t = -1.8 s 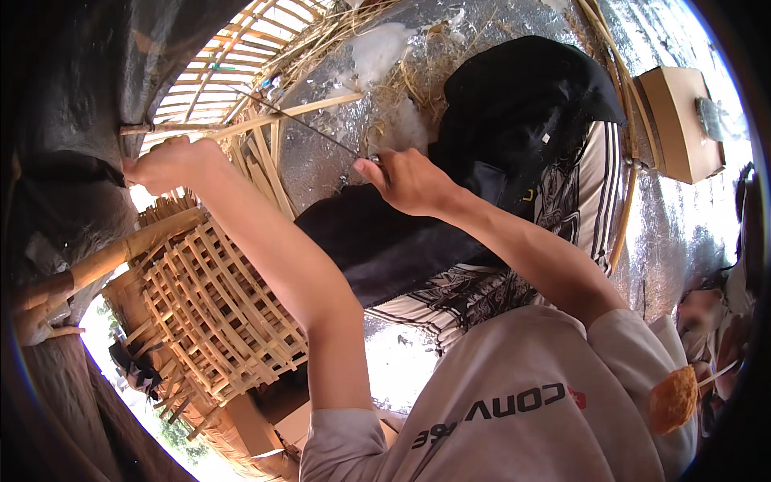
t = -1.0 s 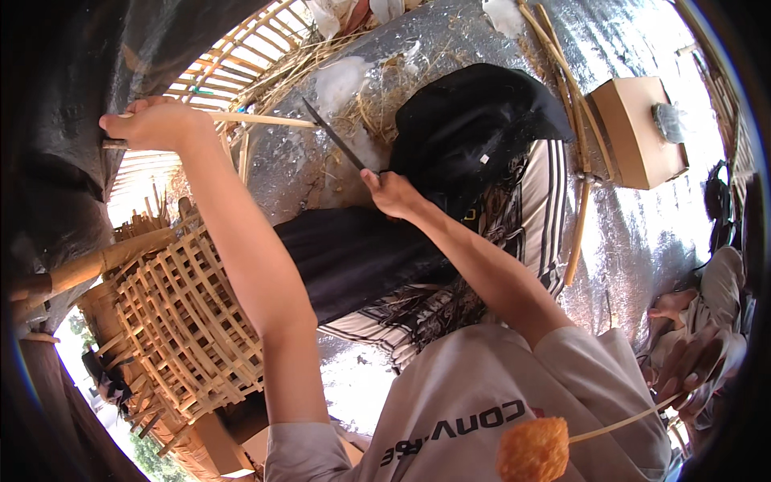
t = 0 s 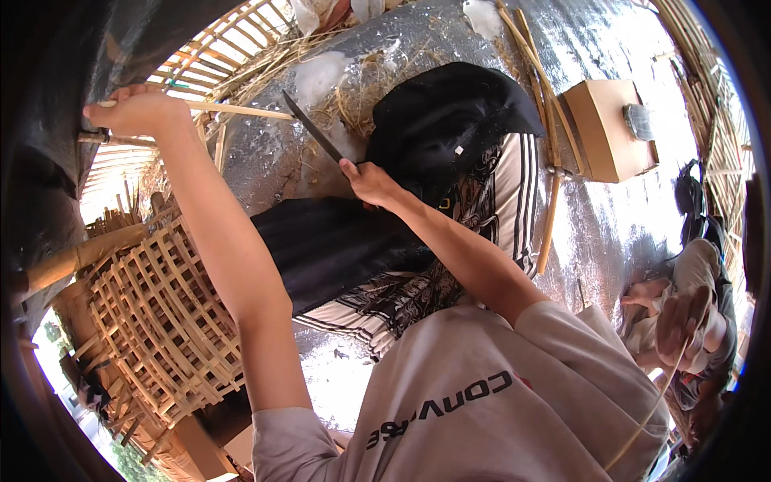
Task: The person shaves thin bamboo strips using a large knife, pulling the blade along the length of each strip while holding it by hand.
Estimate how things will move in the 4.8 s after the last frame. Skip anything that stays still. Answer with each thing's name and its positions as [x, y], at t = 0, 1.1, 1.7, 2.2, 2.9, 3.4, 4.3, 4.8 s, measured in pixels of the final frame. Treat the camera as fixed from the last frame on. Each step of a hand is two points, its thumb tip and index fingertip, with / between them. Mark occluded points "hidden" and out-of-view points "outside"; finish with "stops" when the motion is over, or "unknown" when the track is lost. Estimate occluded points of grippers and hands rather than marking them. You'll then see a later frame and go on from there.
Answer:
large knife: [323, 141] [291, 131] [279, 144] [240, 158] [316, 154] [320, 152] [325, 138] [309, 149]
thin bamboo strip: [199, 106] [162, 160] [189, 159] [184, 149] [188, 141] [186, 142] [191, 159] [186, 155]
left hand: [91, 116]/[124, 102] [71, 234]/[99, 205] [98, 237]/[116, 207] [90, 208]/[111, 180] [83, 198]/[112, 166] [84, 198]/[118, 156] [96, 240]/[127, 215] [96, 222]/[111, 179]
right hand: [340, 159]/[359, 191] [317, 154]/[342, 167] [301, 177]/[325, 179] [282, 176]/[306, 181] [335, 162]/[359, 173] [345, 164]/[368, 180] [338, 158]/[363, 171] [329, 166]/[352, 188]

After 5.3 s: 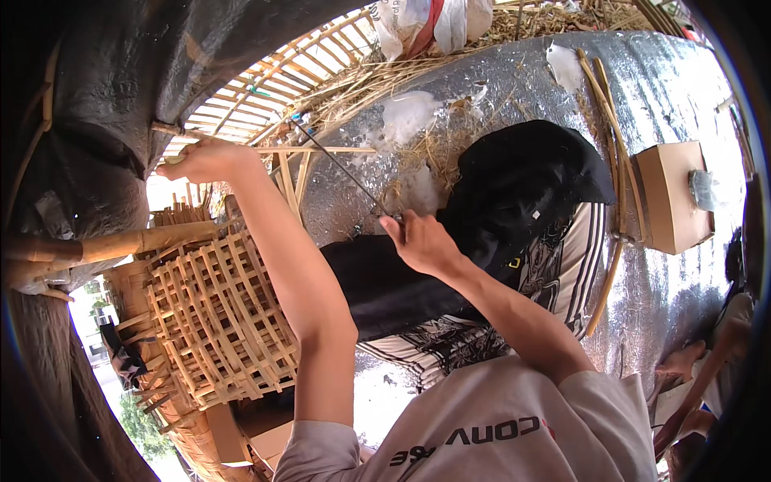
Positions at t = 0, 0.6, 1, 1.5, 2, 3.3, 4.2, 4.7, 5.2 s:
large knife: [355, 181] [383, 179] [403, 176] [355, 181] [402, 183] [379, 178] [396, 178] [379, 171] [386, 173]
thin bamboo strip: [271, 149] [275, 150] [279, 144] [274, 162] [268, 161] [270, 147] [266, 158] [269, 157] [256, 174]
left hand: [159, 176]/[194, 140] [165, 171]/[212, 157] [158, 174]/[202, 157] [163, 203]/[199, 187] [162, 195]/[198, 178] [164, 165]/[212, 159] [175, 177]/[223, 173] [181, 182]/[233, 176] [182, 194]/[231, 187]
right hand: [393, 215]/[414, 228] [399, 211]/[417, 229] [415, 204]/[434, 221] [390, 210]/[407, 222] [412, 203]/[432, 225] [403, 209]/[421, 231] [418, 204]/[438, 235] [415, 205]/[429, 227] [426, 202]/[439, 207]

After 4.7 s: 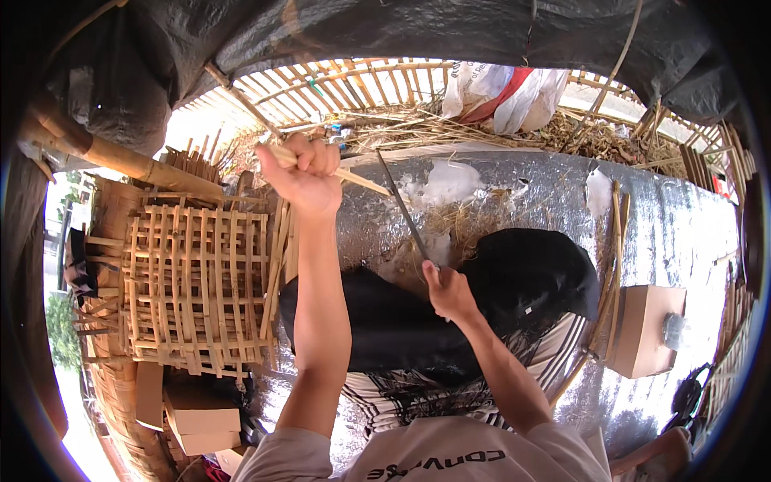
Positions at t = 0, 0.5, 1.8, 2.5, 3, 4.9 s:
large knife: [410, 222] [412, 226] [404, 222] [419, 271] [431, 228] [428, 253]
thin bamboo strip: [343, 174] [323, 181] [339, 184] [346, 219] [348, 212] [313, 209]
left hand: [249, 150]/[298, 171] [240, 161]/[288, 179] [272, 149]/[299, 175] [245, 249]/[273, 257] [244, 239]/[271, 248] [163, 235]/[190, 256]
right hand: [430, 266]/[431, 288] [439, 266]/[446, 275] [424, 272]/[435, 286] [422, 292]/[438, 304] [439, 264]/[453, 272] [430, 293]/[444, 295]

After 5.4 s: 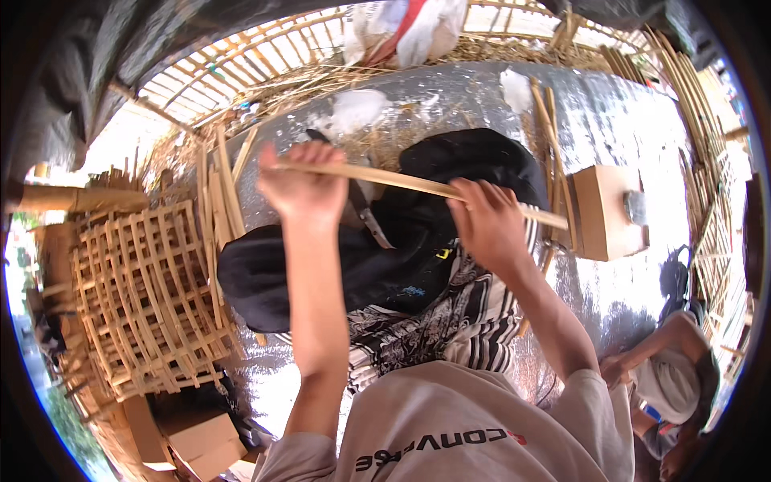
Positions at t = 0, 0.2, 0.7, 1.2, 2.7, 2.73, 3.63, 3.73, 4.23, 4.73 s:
large knife: [358, 199] [358, 199] [358, 199] [358, 199] [386, 167] [388, 167] [387, 113] [378, 124] [368, 161] [353, 141]
thin bamboo strip: [416, 183] [521, 152] [556, 176] stops
thin bamboo strip: hidden hidden [211, 238] [209, 249] [252, 180] [253, 179] [335, 204] [307, 208] [251, 146] [241, 107]
left hand: [270, 142]/[298, 150] [307, 133]/[319, 129] [222, 272]/[220, 274] [220, 268]/[208, 267] [255, 191]/[250, 188] [254, 190]/[250, 188] [234, 332]/[264, 245] [266, 366]/[262, 255] [159, 137]/[187, 157] [145, 59]/[176, 78]
right hand: [460, 207]/[464, 190] [533, 191]/[533, 190] [563, 166]/[565, 161] [434, 183]/[436, 163] [381, 223]/[389, 223] [382, 223]/[390, 222] [346, 162]/[347, 163] [336, 163]/[331, 166] [370, 194]/[380, 210] [371, 175]/[388, 198]

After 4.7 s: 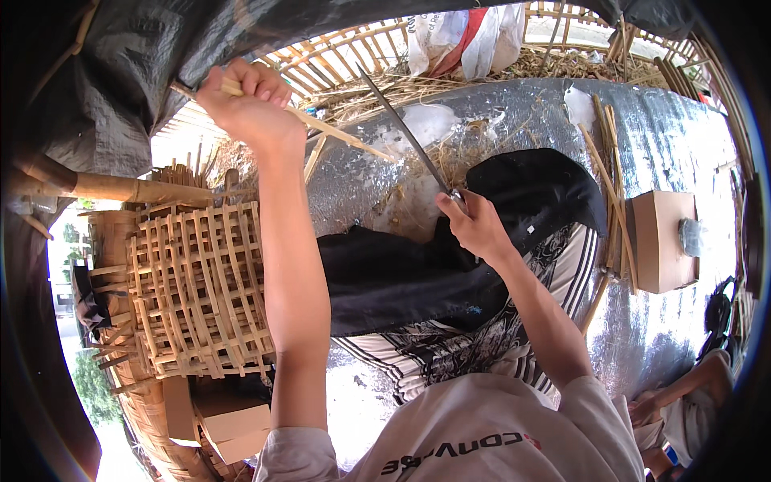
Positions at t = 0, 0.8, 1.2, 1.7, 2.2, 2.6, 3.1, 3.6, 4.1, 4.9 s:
large knife: [424, 159] [373, 128] [374, 118] [421, 107] [400, 114] [392, 116] [384, 140] [431, 152] [411, 141] [383, 154]
thin bamboo strip: [316, 123] [346, 115] [350, 117] [381, 107] [376, 102] [359, 108] [351, 127] [360, 118] [357, 115] [346, 117]
left hand: [215, 73]/[250, 93] [250, 71]/[283, 86] [253, 73]/[284, 90] [288, 40]/[320, 62] [295, 42]/[316, 73] [267, 61]/[296, 85] [234, 89]/[269, 110] [252, 62]/[283, 84] [250, 60]/[279, 83] [234, 72]/[258, 83]
right hand: [441, 194]/[455, 216] [401, 161]/[415, 184] [401, 151]/[418, 180] [437, 150]/[437, 174] [420, 157]/[415, 189] [409, 147]/[407, 183] [399, 163]/[408, 187] [442, 186]/[447, 215] [424, 171]/[433, 205] [398, 179]/[407, 204]

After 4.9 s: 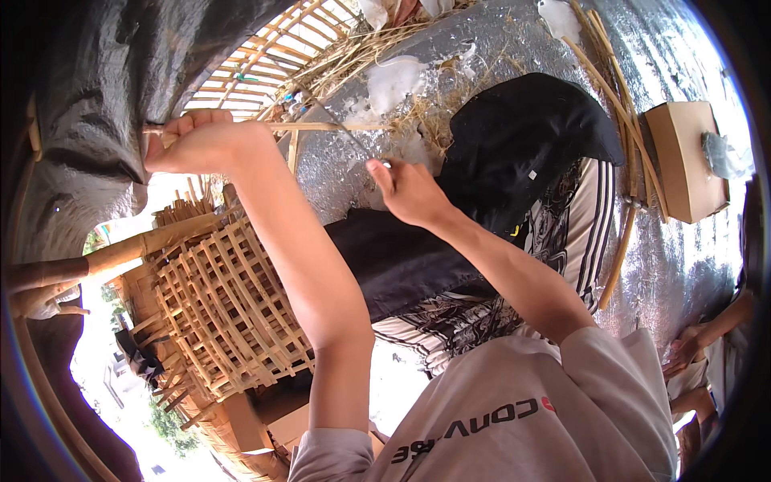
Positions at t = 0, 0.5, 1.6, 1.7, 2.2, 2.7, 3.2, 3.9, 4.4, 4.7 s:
large knife: [348, 134] [333, 126] [329, 143] [356, 138] [378, 132] [379, 135] [380, 154] [434, 168] [356, 145] [363, 137]
thin bamboo strip: [275, 127] [271, 127] [273, 138] [275, 143] [276, 128] [277, 118] [277, 118] [281, 122] [287, 143] [281, 140]
left hand: [146, 145]/[174, 140] [145, 148]/[178, 145] [153, 169]/[173, 156] [150, 178]/[163, 165] [148, 156]/[176, 151] [147, 135]/[180, 135] [147, 139]/[158, 120] [150, 142]/[160, 128] [153, 158]/[212, 156] [146, 173]/[206, 151]
right hand: [367, 160]/[388, 180] [353, 149]/[376, 171] [359, 179]/[379, 185] [372, 170]/[390, 185] [390, 158]/[411, 186] [398, 163]/[419, 189] [418, 188]/[440, 207] [462, 199]/[472, 231] [379, 182]/[405, 199] [382, 170]/[400, 189]

